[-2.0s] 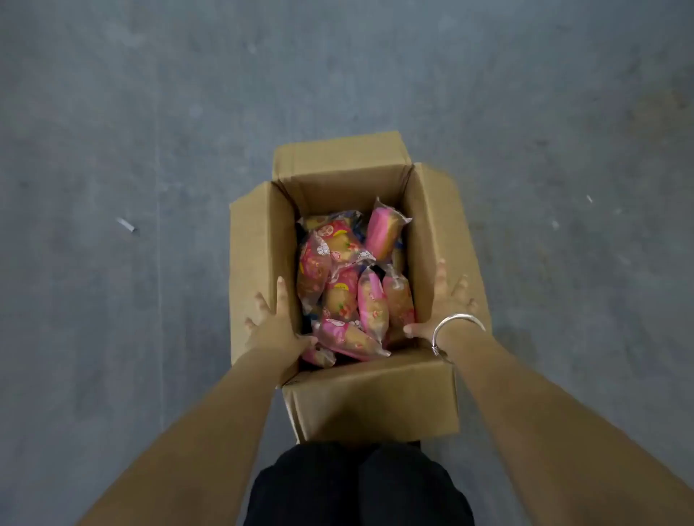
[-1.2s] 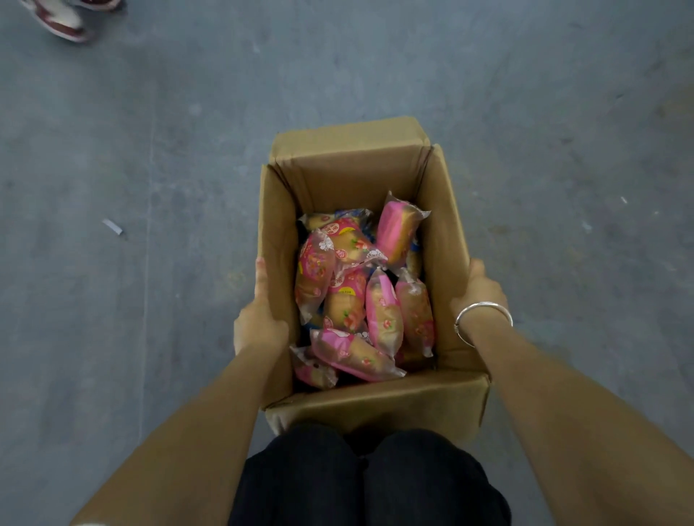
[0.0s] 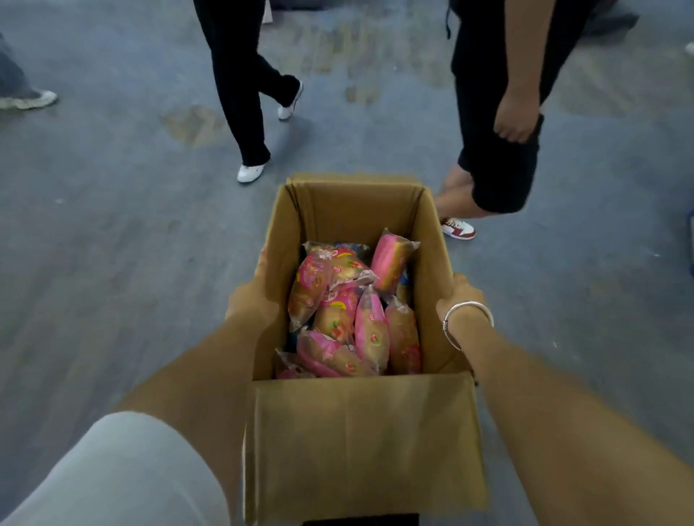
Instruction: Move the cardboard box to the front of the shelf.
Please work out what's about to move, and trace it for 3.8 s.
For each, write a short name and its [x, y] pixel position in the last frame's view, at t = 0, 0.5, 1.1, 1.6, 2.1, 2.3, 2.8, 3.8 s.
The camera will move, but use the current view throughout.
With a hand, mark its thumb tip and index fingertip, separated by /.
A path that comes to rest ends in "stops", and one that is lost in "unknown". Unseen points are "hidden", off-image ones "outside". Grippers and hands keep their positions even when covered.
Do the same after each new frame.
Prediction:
open brown cardboard box: [358, 320] [356, 244] [381, 129] [375, 47] outside outside outside outside
left hand: [268, 299]/[259, 247] [271, 223]/[262, 176] [315, 111]/[309, 75] [323, 30]/[318, 3] outside outside outside outside
right hand: [446, 299]/[451, 286] [434, 209]/[439, 205] [446, 102]/[449, 100] [426, 18]/[430, 17] outside outside outside outside

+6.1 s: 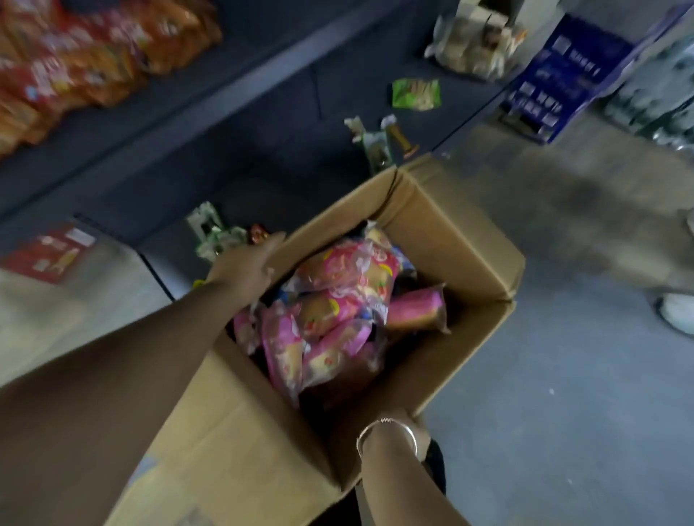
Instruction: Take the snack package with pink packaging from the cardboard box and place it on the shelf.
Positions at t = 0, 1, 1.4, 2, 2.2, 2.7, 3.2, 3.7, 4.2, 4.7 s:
pink strawberry bread package: [283, 349] [283, 349] [283, 349] [276, 353] [282, 350] outside hidden hidden hidden hidden

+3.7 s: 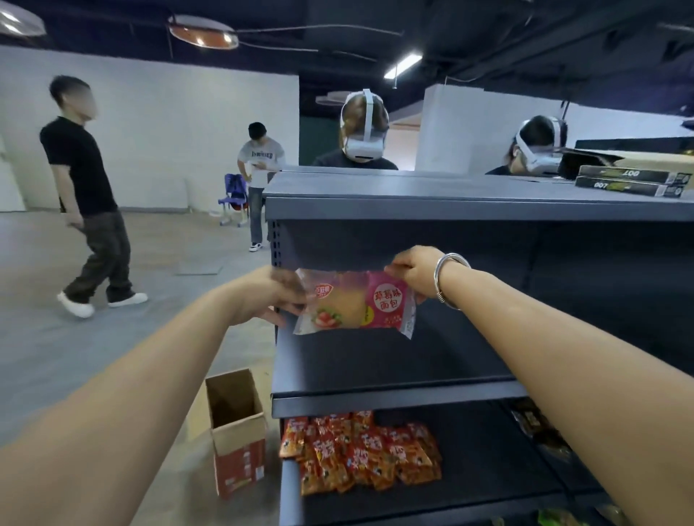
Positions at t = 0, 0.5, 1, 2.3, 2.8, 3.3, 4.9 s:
pink strawberry bread package: [355, 302] [324, 312] [320, 299] [320, 291] [326, 289] stops
left hand: [305, 300]/[310, 296] [289, 313]/[291, 311] [288, 291]/[295, 292] [286, 296]/[292, 290] [298, 301]/[285, 283] [279, 364]/[251, 353] outside
right hand: [390, 268]/[387, 282] [346, 286]/[354, 296] [350, 286]/[351, 289] [345, 316]/[342, 306] [348, 323]/[365, 300] [379, 362]/[401, 332] outside

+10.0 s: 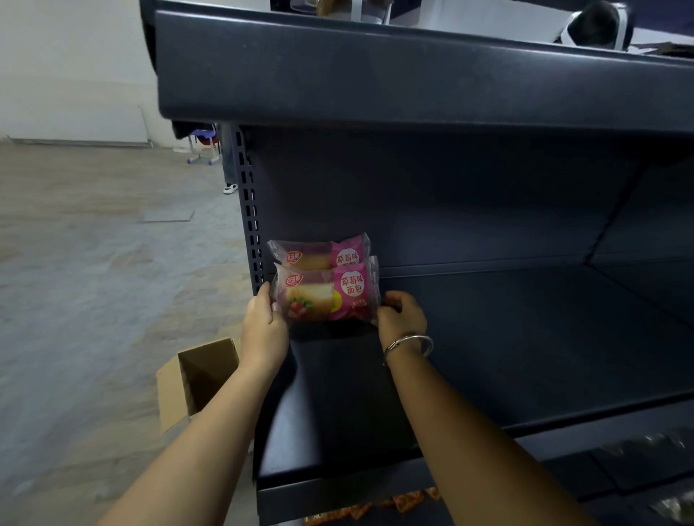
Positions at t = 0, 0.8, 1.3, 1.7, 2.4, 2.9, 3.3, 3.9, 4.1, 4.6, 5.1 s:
left hand: [276, 298]/[267, 280] [289, 319]/[255, 277] outside/[253, 478] outside outside outside outside outside outside outside outside/[644, 519]
right hand: [380, 311]/[379, 293] [388, 329]/[417, 298] [519, 503]/[521, 404] outside outside outside outside outside outside outside outside

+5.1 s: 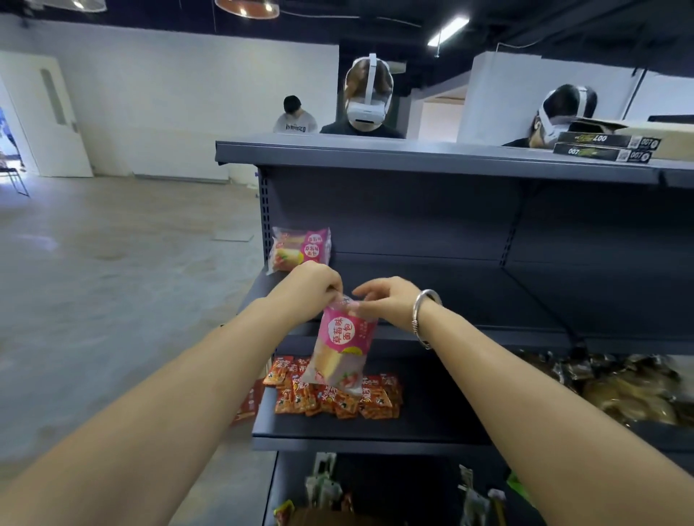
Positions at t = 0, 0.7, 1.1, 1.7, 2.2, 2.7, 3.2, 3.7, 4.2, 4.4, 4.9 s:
pink strawberry bread package: [342, 345] [330, 315] [311, 275] [296, 269] [292, 264] stops
left hand: [335, 284]/[339, 287] [311, 291]/[306, 291] [276, 275]/[278, 278] [264, 265]/[267, 271] [258, 266]/[263, 266] [263, 267]/[268, 266] [264, 266]/[267, 267] [267, 270]/[263, 266] [262, 276]/[266, 269] [262, 273]/[268, 265] [265, 270]/[267, 263]
right hand: [349, 304]/[351, 295] [374, 294]/[362, 296] [348, 284]/[346, 280] [336, 274]/[330, 275] [323, 272]/[322, 268] [326, 271]/[326, 266] [326, 271]/[327, 267] [322, 272]/[328, 268] [323, 278]/[319, 272] stops

